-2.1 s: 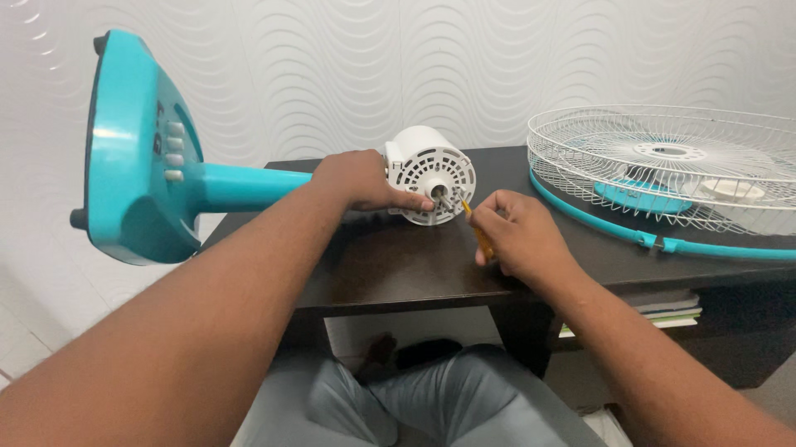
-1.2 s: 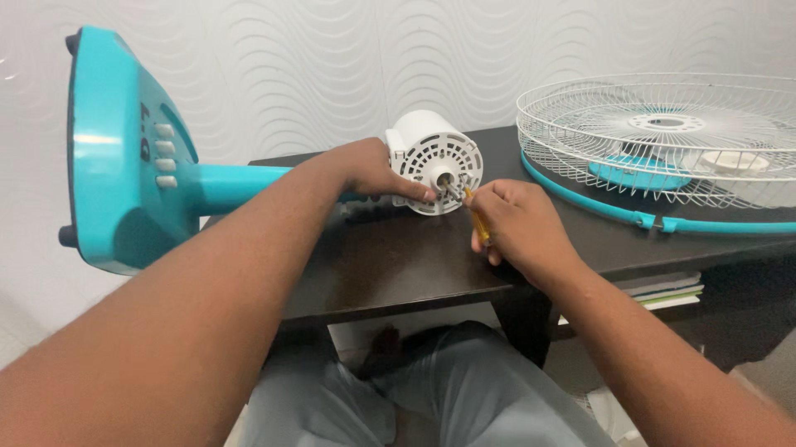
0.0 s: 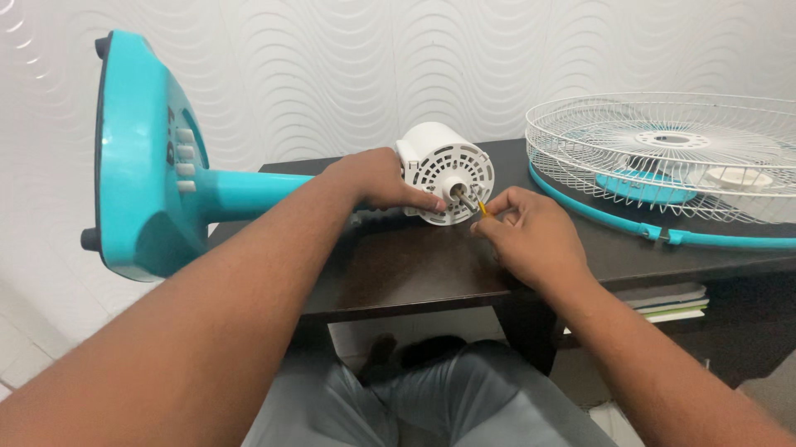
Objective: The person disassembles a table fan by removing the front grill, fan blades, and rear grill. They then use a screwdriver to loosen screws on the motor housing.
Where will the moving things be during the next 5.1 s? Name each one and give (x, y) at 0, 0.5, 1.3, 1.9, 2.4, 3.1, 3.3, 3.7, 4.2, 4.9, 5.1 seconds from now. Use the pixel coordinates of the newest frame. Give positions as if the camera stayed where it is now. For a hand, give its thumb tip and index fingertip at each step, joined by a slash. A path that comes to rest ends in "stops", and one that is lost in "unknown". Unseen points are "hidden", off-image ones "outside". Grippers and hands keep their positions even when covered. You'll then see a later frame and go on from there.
yellow-handled screwdriver: (485, 214) (490, 214) (488, 208) (507, 213) (499, 209) (499, 209) (501, 204) (508, 210) (520, 211) (516, 204) (505, 203)
right hand: (479, 229)/(493, 225) (491, 206)/(482, 223) (493, 205)/(488, 221) (510, 202)/(492, 213) (513, 202)/(514, 243) (512, 192)/(523, 220) (517, 204)/(525, 225) (499, 211)/(515, 204) (499, 199)/(517, 199) (503, 200)/(513, 195) (504, 194)/(522, 212)

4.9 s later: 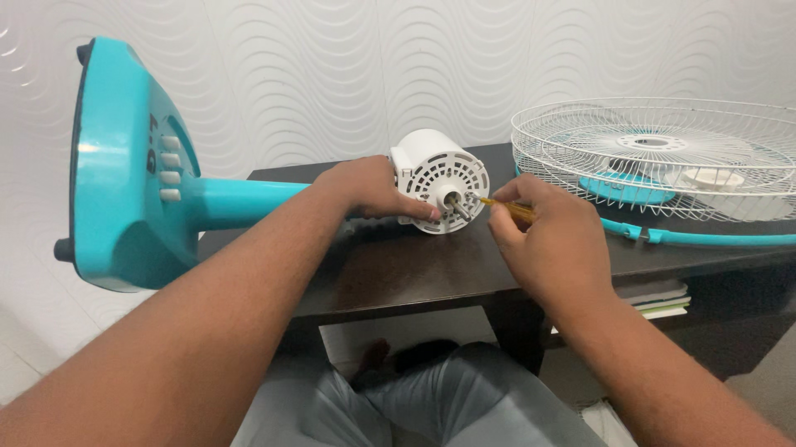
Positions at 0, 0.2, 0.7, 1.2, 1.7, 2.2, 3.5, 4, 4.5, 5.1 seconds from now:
yellow-handled screwdriver: (505, 207) (494, 206) (490, 204) (503, 204) (507, 210) (506, 210) (514, 202) (483, 183) stops
right hand: (492, 203)/(501, 199) (493, 198)/(511, 215) (493, 201)/(506, 208) (494, 202)/(503, 197) (494, 205)/(504, 203) (504, 221)/(498, 207) (505, 216)/(524, 209) (466, 202)/(478, 194) stops

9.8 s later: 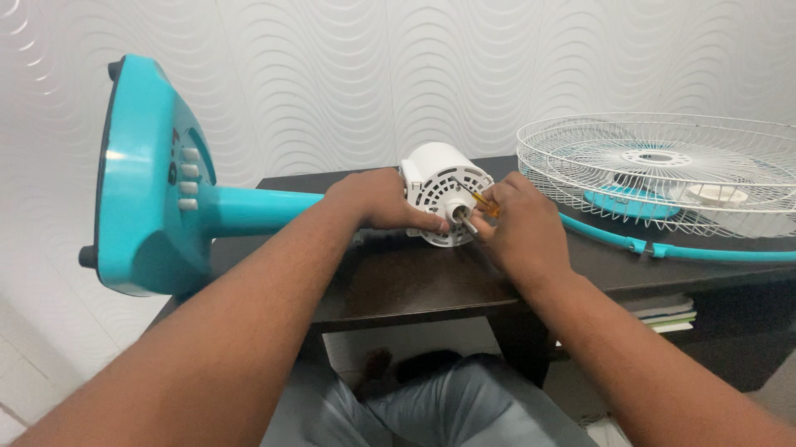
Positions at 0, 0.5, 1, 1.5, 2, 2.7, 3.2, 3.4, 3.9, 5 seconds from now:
yellow-handled screwdriver: (480, 199) (479, 201) (485, 204) (481, 203) (571, 199) (599, 230) (604, 229) (627, 212) (499, 216) (480, 202)
right hand: (473, 216)/(486, 201) (476, 217)/(491, 200) (479, 214)/(492, 206) (478, 218)/(493, 205) (549, 212)/(563, 209) (586, 257)/(596, 252) (585, 259)/(595, 248) (595, 233)/(618, 231) (496, 234)/(501, 227) (491, 207)/(489, 211)

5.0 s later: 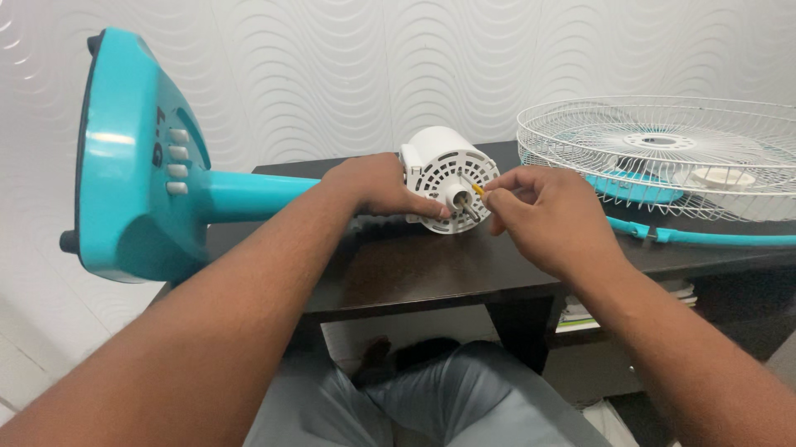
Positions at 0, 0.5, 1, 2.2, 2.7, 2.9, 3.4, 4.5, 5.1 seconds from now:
yellow-handled screwdriver: (480, 190) (494, 193) (478, 189) (484, 186) (492, 188) (497, 187) (502, 190) (497, 184) (497, 185)
right hand: (491, 195)/(489, 200) (501, 187)/(481, 202) (485, 196)/(492, 208) (494, 191)/(505, 198) (475, 188)/(496, 186) (484, 179)/(501, 189) (489, 181)/(504, 192) (483, 192)/(489, 175) (483, 188)/(496, 178)

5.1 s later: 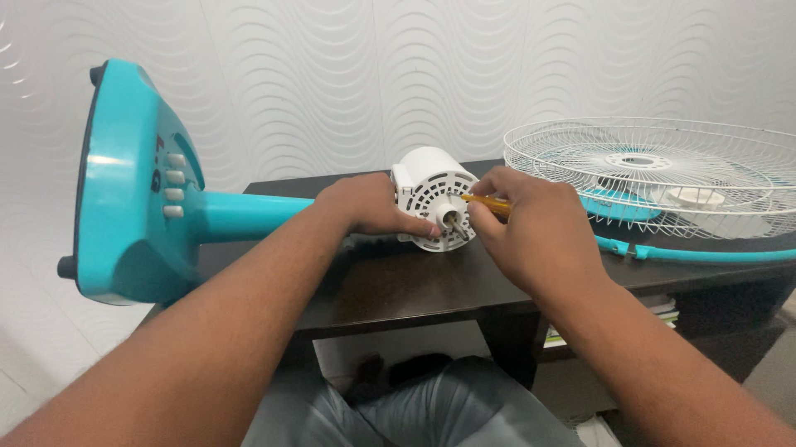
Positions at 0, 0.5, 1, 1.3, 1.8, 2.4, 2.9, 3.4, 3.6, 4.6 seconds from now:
right hand: (469, 204)/(481, 194) (469, 198)/(486, 198) (471, 203)/(476, 194) (471, 189)/(494, 200) (465, 207)/(472, 199) (480, 180)/(480, 199) (486, 172)/(483, 193) (489, 167)/(480, 196) (473, 194)/(486, 204) (465, 199)/(481, 203)

